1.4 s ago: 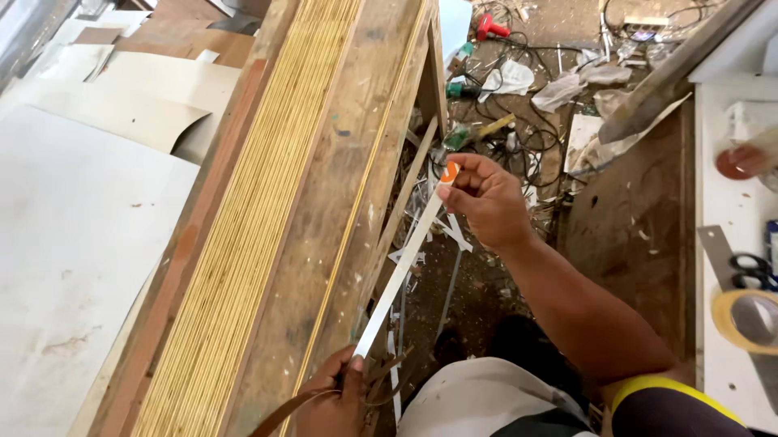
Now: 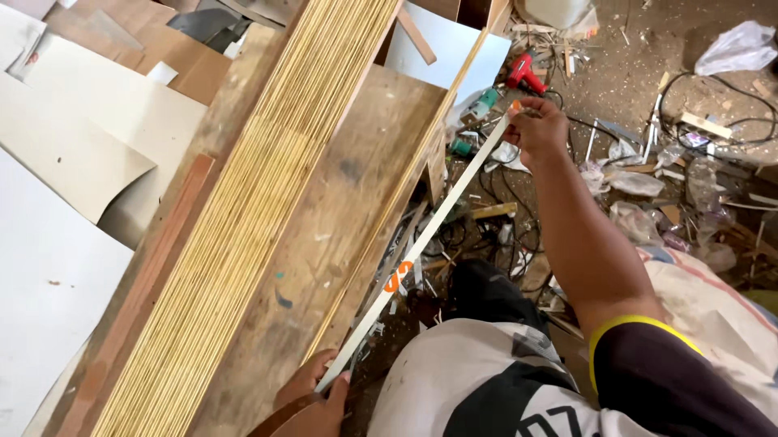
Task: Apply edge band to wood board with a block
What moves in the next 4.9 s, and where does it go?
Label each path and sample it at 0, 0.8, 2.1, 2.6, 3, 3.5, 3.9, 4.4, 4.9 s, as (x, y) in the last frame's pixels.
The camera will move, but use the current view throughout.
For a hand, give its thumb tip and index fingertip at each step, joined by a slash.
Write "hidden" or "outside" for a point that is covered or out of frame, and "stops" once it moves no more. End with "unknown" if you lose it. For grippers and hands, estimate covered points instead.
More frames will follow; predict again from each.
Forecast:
white edge band with orange logos and brown face: (377, 311) (396, 180) (421, 153) (430, 140) (421, 146) (394, 189) (396, 191) (392, 200) (389, 211)
left hand: (346, 369)/(336, 348) (370, 223)/(364, 222) unknown
right hand: (511, 107)/(520, 102) (483, 42)/(489, 37) (478, 51)/(478, 52) (487, 48)/(478, 44) (492, 39)/(486, 43) (497, 43)/(489, 48) (498, 45)/(485, 50) (474, 86)/(458, 80) (467, 106)/(455, 96)

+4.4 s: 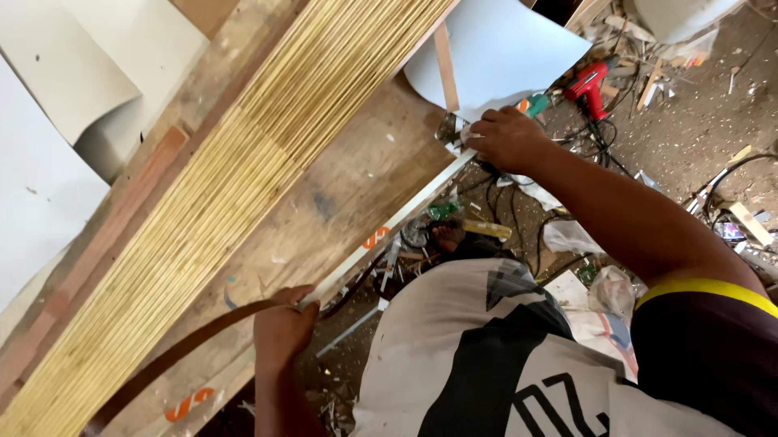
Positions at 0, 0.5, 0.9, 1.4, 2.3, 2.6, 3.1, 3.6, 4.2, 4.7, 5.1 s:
white edge band with orange logos and brown face: (340, 271) (339, 272) (331, 272) (335, 271) (335, 271) (332, 275) (250, 340) (215, 376) (206, 392) (218, 386) (208, 398)
left hand: (313, 303)/(314, 294) (323, 301)/(312, 313) (316, 295)/(315, 287) (317, 295)/(321, 282) (316, 292)/(321, 288) (315, 295)/(316, 288) outside/(230, 422) outside outside outside outside
right hand: (483, 156)/(469, 139) (468, 171)/(460, 155) (425, 196)/(428, 192) (410, 218)/(406, 205) (357, 265)/(358, 254) (352, 263)/(357, 258) (343, 277)/(337, 264) (332, 284)/(329, 280) (312, 306)/(301, 294) (305, 307)/(297, 294) (282, 325)/(278, 318)

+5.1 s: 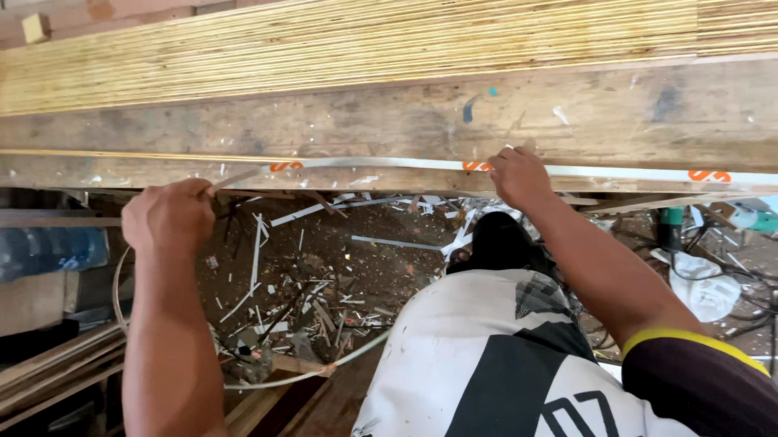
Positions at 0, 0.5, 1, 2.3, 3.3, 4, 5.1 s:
white edge band with orange logos and brown face: (413, 164) (395, 157) (398, 161) (394, 161) (358, 165) (377, 162) (334, 159)
left hand: (204, 188)/(211, 198) (220, 182)/(227, 183) (232, 161)/(240, 163) (262, 156)/(269, 162) (258, 155)/(268, 161) (258, 158)/(259, 166) (183, 162)/(187, 169)
right hand: (492, 173)/(492, 164) (474, 175)/(477, 159) (449, 175)/(457, 176) (344, 172)/(347, 162) (388, 172)/(390, 174) (330, 172)/(330, 166) (304, 166)/(306, 159)

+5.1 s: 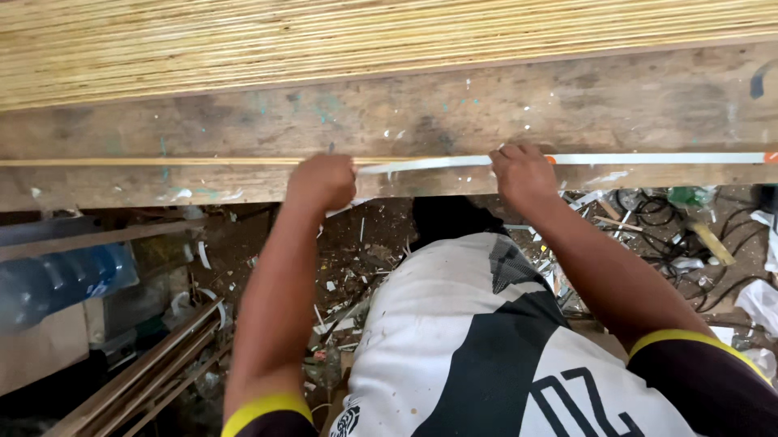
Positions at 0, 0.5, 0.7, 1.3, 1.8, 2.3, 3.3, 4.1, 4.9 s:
white edge band with orange logos and brown face: (583, 159) (573, 156) (555, 155) (525, 149) (469, 161) (431, 161) (407, 162) (289, 163) (213, 165)
left hand: (351, 171)/(345, 179) (349, 157)/(343, 161) (352, 152)/(347, 158) (329, 165)/(321, 167) (315, 169)/(312, 171) (213, 180)/(221, 177) (236, 161)/(242, 160) (229, 175)/(239, 160) (108, 176)/(115, 161)
right hand: (494, 164)/(493, 154) (486, 169)/(490, 158) (460, 166)/(463, 153) (456, 163)/(460, 160) (396, 173)/(399, 172) (388, 165)/(396, 163) (344, 167)/(350, 166) (300, 168)/(309, 173) (252, 171)/(255, 161)

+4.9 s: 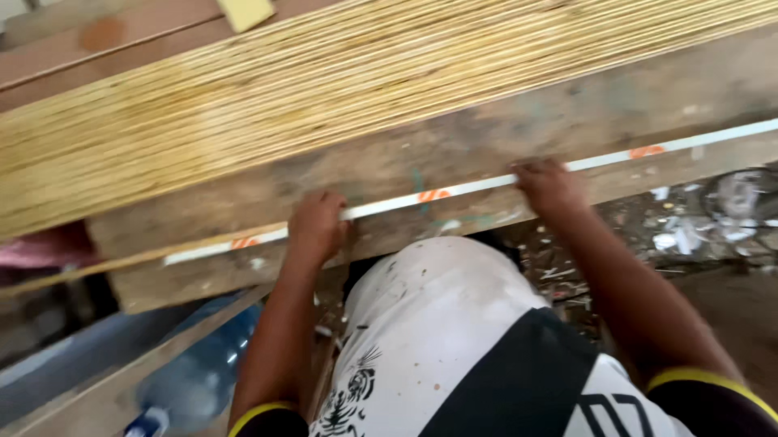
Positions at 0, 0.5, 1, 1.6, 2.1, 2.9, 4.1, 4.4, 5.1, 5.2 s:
white edge band with orange logos and brown face: (480, 185) (410, 197) (401, 201) (438, 192) (433, 193) (391, 200) (327, 209) (317, 210) (375, 201) (383, 198)
left hand: (355, 222)/(350, 204) (291, 234)/(284, 220) (267, 248)/(268, 226) (274, 233)/(279, 215) (279, 231)/(282, 215) (277, 230)/(277, 217) (185, 241)/(188, 236) (200, 240)/(208, 228) (249, 230)/(251, 228) (257, 228)/(259, 224)
right hand: (518, 182)/(515, 170) (498, 190)/(492, 163) (491, 185)/(482, 170) (465, 194)/(461, 180) (452, 198)/(450, 183) (401, 201)/(405, 197) (355, 212)/(337, 206) (352, 210)/(332, 207) (314, 214)/(309, 208) (323, 210)/(320, 205)

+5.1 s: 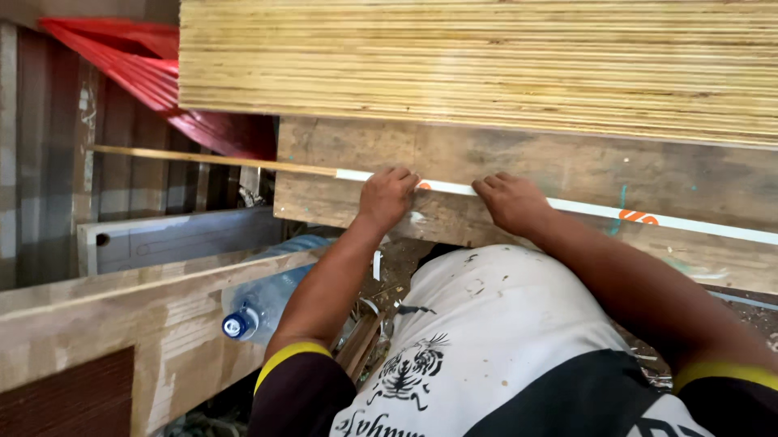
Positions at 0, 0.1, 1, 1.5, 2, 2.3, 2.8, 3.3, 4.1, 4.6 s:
white edge band with orange logos and brown face: (559, 205) (572, 205) (658, 210) (657, 205) (641, 200) (627, 201) (625, 208) (609, 200) (581, 187) (604, 194)
long thin plywood strip: (298, 168) (298, 168) (392, 171) (389, 169) (388, 165) (375, 166) (373, 169) (350, 163) (322, 153) (320, 151)
left hand: (416, 186)/(416, 185) (427, 187)/(428, 184) (467, 192)/(470, 178) (468, 187)/(470, 183) (469, 184)/(469, 181) (452, 188)/(452, 164) (444, 184)/(442, 176) (423, 184)/(427, 167) stops
right hand: (484, 195)/(478, 187) (496, 194)/(489, 189) (538, 199)/(537, 187) (535, 203)/(534, 192) (516, 212)/(510, 193) (523, 207)/(506, 188) (520, 216)/(502, 198) (492, 195)/(493, 193) (446, 187)/(450, 190) (466, 191)/(468, 190)

